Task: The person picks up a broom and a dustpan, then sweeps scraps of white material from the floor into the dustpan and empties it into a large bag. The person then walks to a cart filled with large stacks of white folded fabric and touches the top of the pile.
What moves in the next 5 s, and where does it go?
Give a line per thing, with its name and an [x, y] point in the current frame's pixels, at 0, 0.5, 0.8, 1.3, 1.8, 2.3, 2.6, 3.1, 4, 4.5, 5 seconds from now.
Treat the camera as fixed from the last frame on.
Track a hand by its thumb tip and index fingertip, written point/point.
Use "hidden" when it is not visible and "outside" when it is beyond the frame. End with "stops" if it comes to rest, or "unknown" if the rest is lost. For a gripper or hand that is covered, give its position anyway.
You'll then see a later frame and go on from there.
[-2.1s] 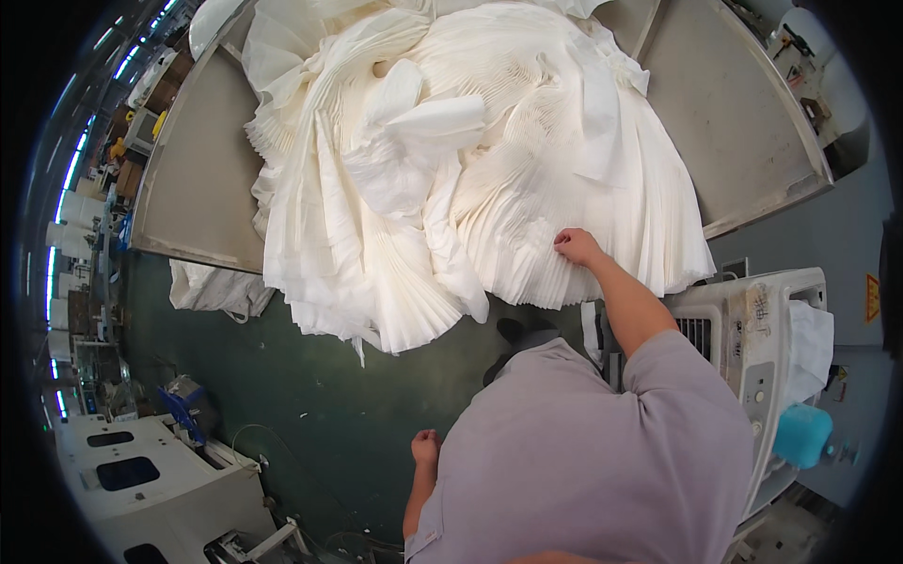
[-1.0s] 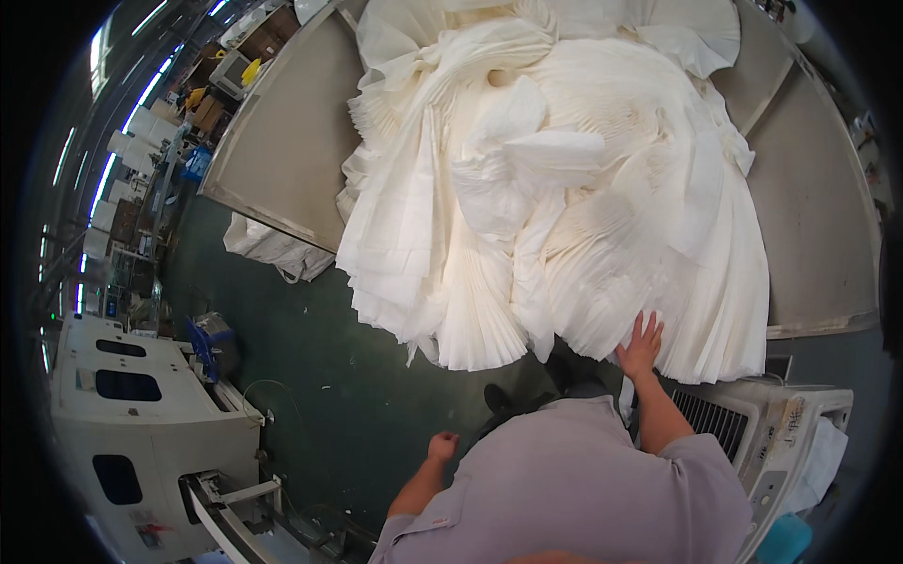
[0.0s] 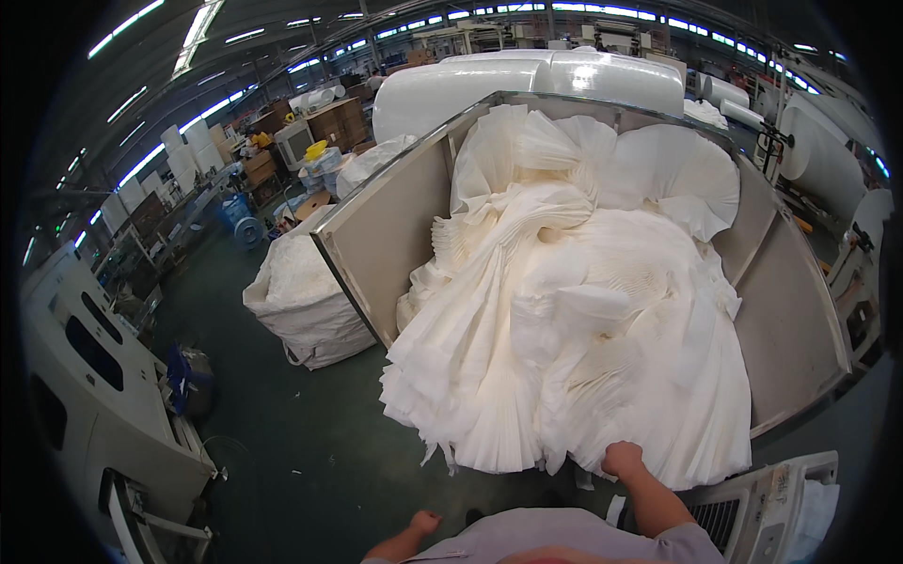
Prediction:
pile of white pleated fabric: [571, 310] [560, 319] [551, 339] [557, 385] [583, 360] [571, 325] [568, 309] [559, 305] [565, 309] [578, 314] [589, 302]
left hand: [445, 518]/[440, 520] [490, 532]/[485, 533] outside [495, 561]/[491, 561] outside [465, 537]/[462, 539] [474, 549]/[471, 551] [460, 553]/[459, 556] [455, 563]/outside [453, 532]/[439, 526] [525, 459]/[515, 418]
right hand: [605, 464]/[610, 460] [591, 491]/[584, 493] [581, 502]/[575, 505] [574, 507]/[569, 507] [593, 488]/[592, 489] [609, 438]/[604, 438] [605, 449]/[602, 452] [593, 453]/[595, 436] [605, 461]/[610, 423] [599, 449]/[609, 421] [602, 445]/[607, 418]

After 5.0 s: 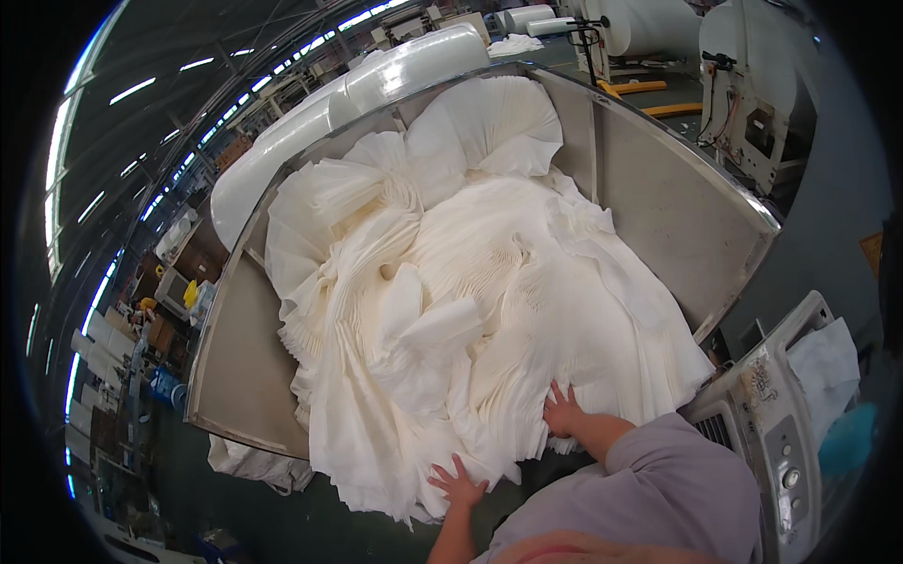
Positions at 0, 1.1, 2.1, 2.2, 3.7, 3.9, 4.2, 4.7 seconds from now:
pile of white pleated fabric: [459, 310] [485, 323] [516, 273] [514, 275] [421, 341] [422, 334] [424, 353] [404, 357]
left hand: [488, 482]/[454, 455] [471, 506]/[462, 475] [559, 434]/[549, 387] [558, 433]/[549, 387] outside outside outside outside
right hand: [552, 429]/[541, 402] [612, 524]/[618, 522] [638, 555]/[640, 554] [639, 554]/[640, 552] [528, 454]/[520, 446] [534, 452]/[523, 448] [540, 451]/[531, 452] [539, 480]/[537, 475]

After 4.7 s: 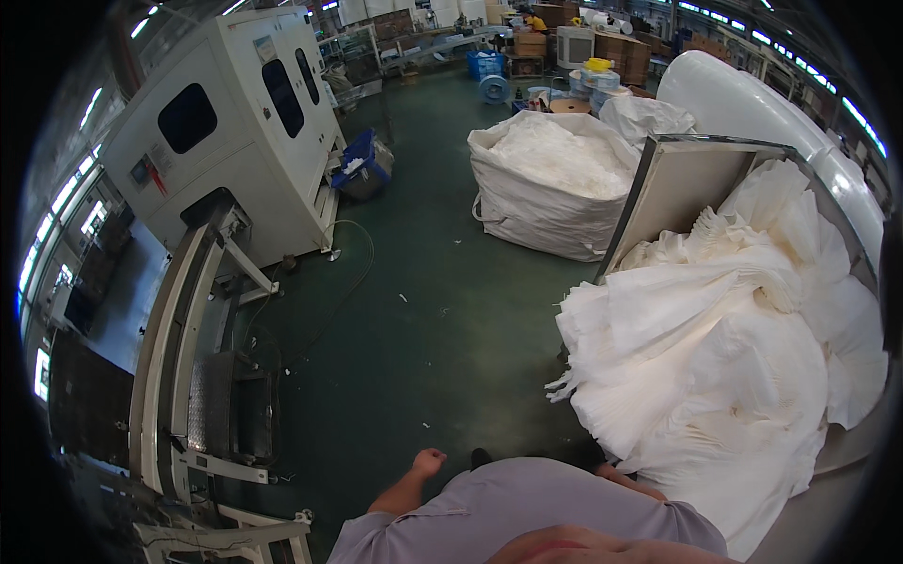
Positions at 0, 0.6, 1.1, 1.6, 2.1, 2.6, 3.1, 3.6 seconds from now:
left hand: [445, 458]/[440, 458] [434, 472]/[431, 475] [415, 391]/[413, 398] [404, 335]/[402, 341] [390, 242]/[389, 247] [393, 220]/[391, 224] [396, 183]/[395, 187] [400, 144]/[398, 146]
right hand: [587, 481]/[588, 477] [550, 421]/[553, 419] [524, 336]/[527, 340] [512, 280]/[512, 281] [497, 256]/[501, 260] [490, 201]/[492, 204] [464, 163]/[465, 167] [466, 154]/[469, 158]

